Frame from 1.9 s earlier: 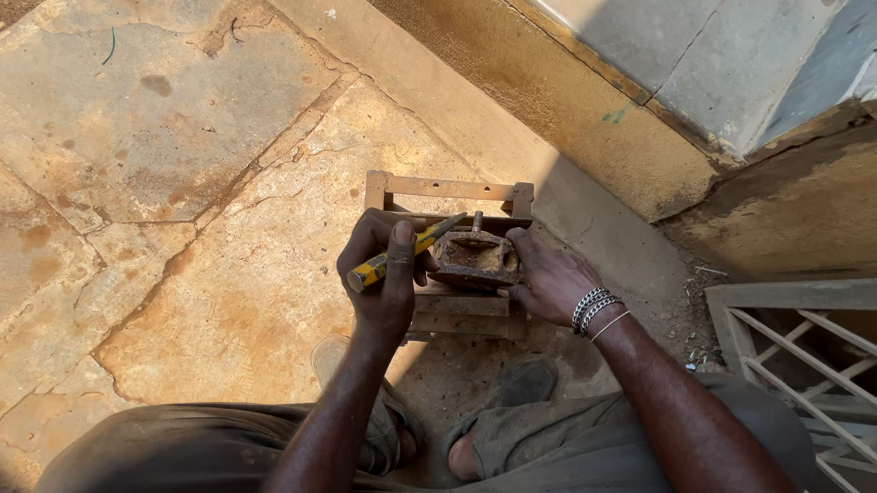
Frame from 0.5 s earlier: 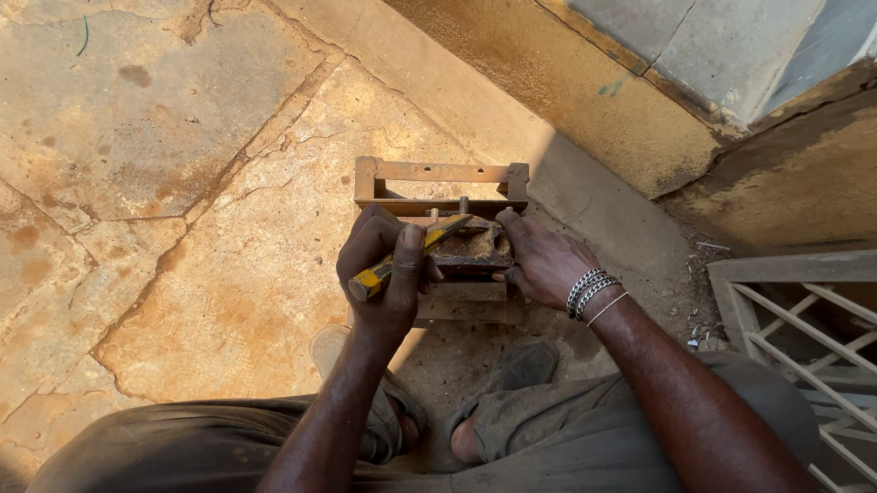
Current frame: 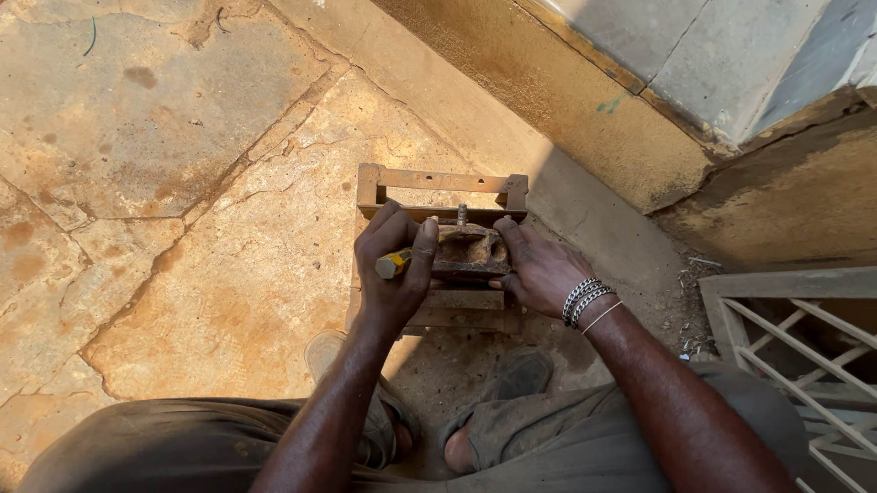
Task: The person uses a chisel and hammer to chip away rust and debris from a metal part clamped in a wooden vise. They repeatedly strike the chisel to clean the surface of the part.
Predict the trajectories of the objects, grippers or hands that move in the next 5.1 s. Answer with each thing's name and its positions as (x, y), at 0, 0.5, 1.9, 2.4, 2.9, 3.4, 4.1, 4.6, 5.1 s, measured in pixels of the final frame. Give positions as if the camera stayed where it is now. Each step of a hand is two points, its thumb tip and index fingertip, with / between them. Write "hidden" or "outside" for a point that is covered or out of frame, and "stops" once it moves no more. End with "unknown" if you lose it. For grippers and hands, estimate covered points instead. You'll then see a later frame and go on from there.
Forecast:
yellow chisel: (408, 257) (412, 252) (424, 261) (411, 254) (404, 240) (424, 252) (418, 252) (423, 257) (413, 235)
left hand: (427, 221)/(410, 252) (440, 231)/(418, 259) (441, 248)/(422, 265) (420, 233)/(406, 260) (410, 206)/(404, 238) (433, 213)/(414, 251) (429, 215)/(415, 249) (433, 219)/(419, 253) (418, 222)/(413, 255)

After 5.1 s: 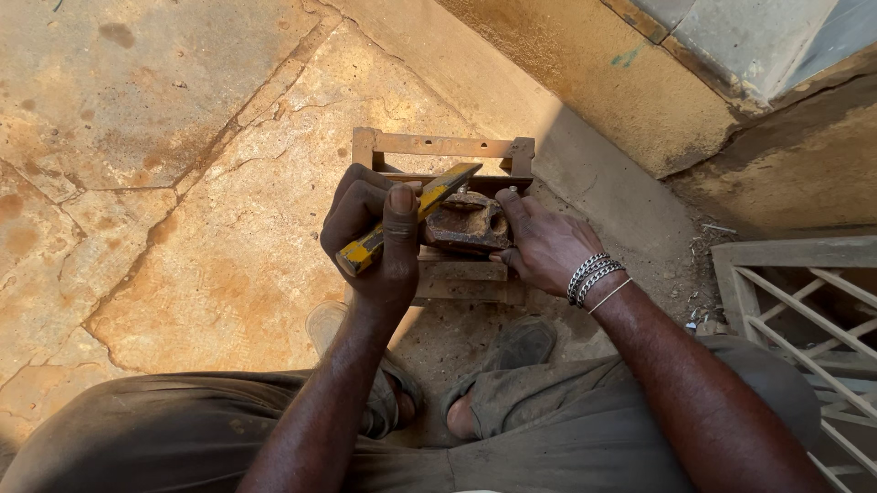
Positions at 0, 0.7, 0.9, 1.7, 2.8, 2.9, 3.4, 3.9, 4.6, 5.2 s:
yellow chisel: (408, 215) (406, 229) (419, 225) (435, 244) (422, 218) (427, 230) (413, 212) (438, 234) (417, 229) (512, 262)
rusty metal housing with studs: (463, 225) (464, 223) (467, 231) (472, 226) (482, 229) (474, 221) (479, 227) (478, 232) (475, 235) (491, 261)
left hand: (414, 201)/(409, 237) (407, 192)/(405, 228) (431, 194)/(421, 230) (446, 195)/(430, 234) (432, 198)/(439, 229) (430, 195)/(433, 225) (423, 193)/(431, 223) (440, 189)/(436, 222) (429, 191)/(428, 229) (542, 319)/(486, 231)
right hand: (503, 261)/(507, 199) (505, 259)/(510, 191) (505, 262)/(507, 199) (517, 256)/(514, 196) (514, 256)/(510, 190) (520, 254)/(518, 190) (521, 255)/(515, 192) (524, 255)/(512, 193) (515, 262)/(513, 197) (479, 278)/(493, 237)

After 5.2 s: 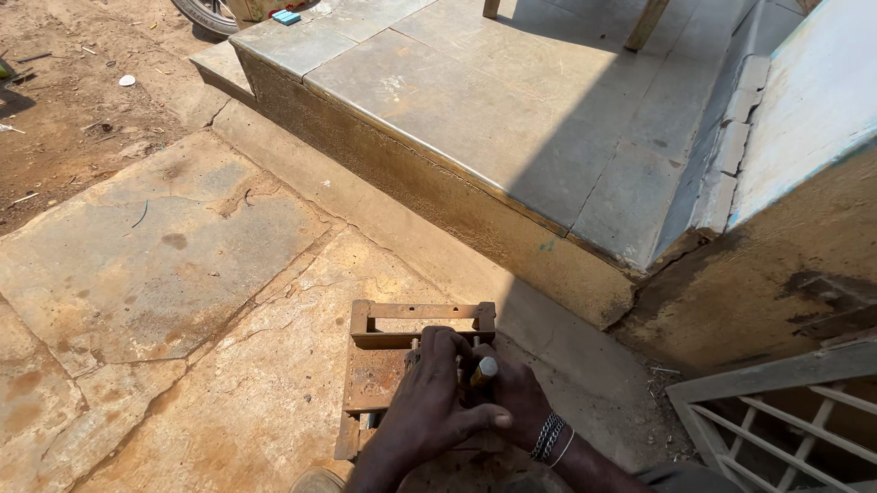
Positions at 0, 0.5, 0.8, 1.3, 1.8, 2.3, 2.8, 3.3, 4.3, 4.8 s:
yellow chisel: (481, 374) (529, 299) (488, 322) (482, 324) (475, 330) (500, 306) (491, 321) (488, 323) (479, 329) (496, 311)
rusty metal housing with studs: (463, 370) (442, 344) (444, 343) (445, 344) (444, 343) (446, 340) (448, 347) (448, 347) (445, 340) (448, 339)
left hand: (506, 416)/(458, 347) (448, 371)/(425, 312) (455, 366)/(435, 312) (457, 364)/(437, 316) (451, 368)/(433, 316) (448, 370)/(432, 315) stops
right hand: (455, 389)/(465, 354) (531, 294)/(524, 293) (483, 327)/(485, 316) (471, 326)/(483, 313) (472, 336)/(483, 325) (488, 305)/(494, 297) (477, 320)/(491, 320) (479, 307)/(492, 309) (475, 333)/(486, 326) (476, 309)/(484, 304)

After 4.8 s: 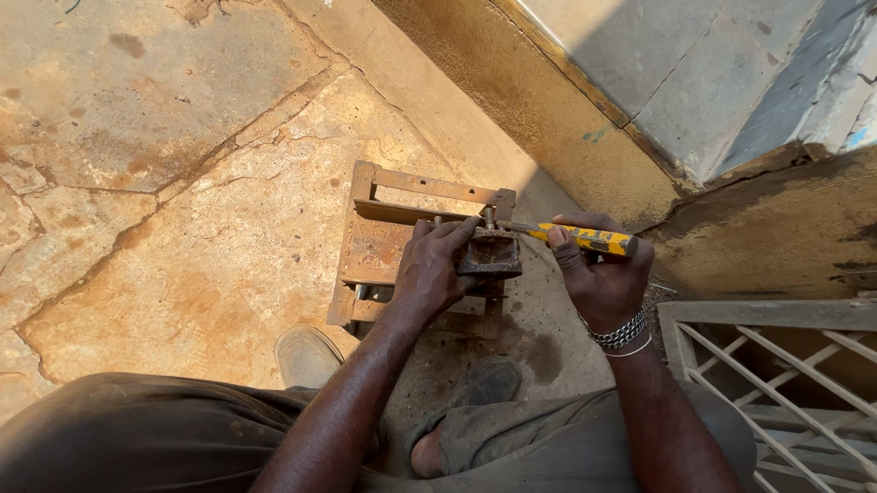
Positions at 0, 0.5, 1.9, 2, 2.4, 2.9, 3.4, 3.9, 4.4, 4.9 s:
yellow chisel: (566, 236) (532, 243) (543, 252) (539, 246) (547, 250) (515, 254) (546, 253) (518, 248) (527, 241) (534, 278)
left hand: (473, 288)/(472, 221) (476, 282)/(471, 218) (473, 270)/(464, 207) (475, 267)/(466, 204) (475, 267)/(466, 205) (474, 268)/(431, 185) (470, 261)/(422, 182) (473, 267)/(430, 189) (467, 269)/(464, 202) (467, 263)/(461, 202)
right hand: (544, 230)/(548, 224) (533, 255)/(541, 248) (527, 246)/(544, 245) (531, 240)/(546, 239) (529, 244)/(540, 238) (520, 245)/(530, 247) (513, 239)/(525, 237) (514, 238)/(527, 245) (522, 227)/(524, 232) (506, 288)/(522, 259)

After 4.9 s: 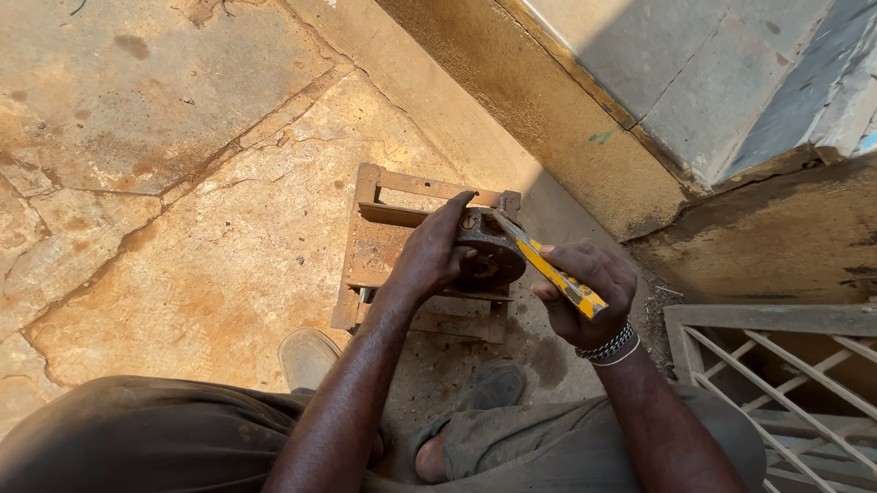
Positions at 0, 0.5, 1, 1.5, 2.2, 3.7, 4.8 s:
yellow chisel: (545, 266) (528, 247) (545, 261) (549, 247) (519, 244) (553, 262) (518, 245)
left hand: (474, 253)/(468, 191) (476, 246)/(470, 184) (471, 255)/(466, 194) (472, 249)/(467, 186) (467, 253)/(461, 192) (456, 255)/(458, 200) (446, 260)/(463, 204)
right hand: (517, 276)/(533, 247) (521, 249)/(536, 233) (513, 255)/(526, 239) (524, 244)/(540, 225) (506, 252)/(514, 234) (541, 284)/(555, 264) (523, 259)/(529, 238)

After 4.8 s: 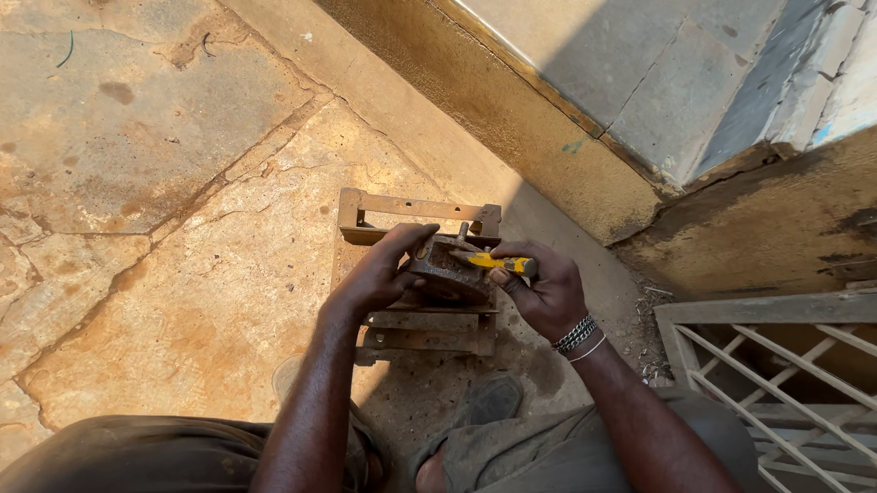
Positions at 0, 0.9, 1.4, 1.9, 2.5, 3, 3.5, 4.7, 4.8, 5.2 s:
yellow chisel: (491, 262) (522, 258) (490, 269) (485, 268) (515, 263) (494, 265) (501, 269) (546, 243) (547, 244) (554, 244)
rusty metal housing with studs: (451, 271) (452, 277) (450, 275) (450, 275) (452, 277) (453, 277) (454, 285) (450, 289) (451, 292) (447, 300)
left hand: (426, 279)/(439, 224) (419, 292)/(432, 252) (424, 292)/(432, 244) (421, 293)/(423, 236) (422, 285)/(422, 235) (443, 300)/(433, 253) (433, 299)/(430, 259) (455, 315)/(425, 260) (463, 279)/(433, 247) (460, 265)/(443, 261)
right hand: (496, 274)/(501, 254) (528, 278)/(529, 253) (487, 277)/(490, 262) (491, 281)/(488, 261) (515, 280)/(515, 258) (497, 268)/(497, 263) (503, 278)/(507, 257) (569, 237)/(557, 232) (569, 237)/(558, 234) (578, 231)/(565, 233)

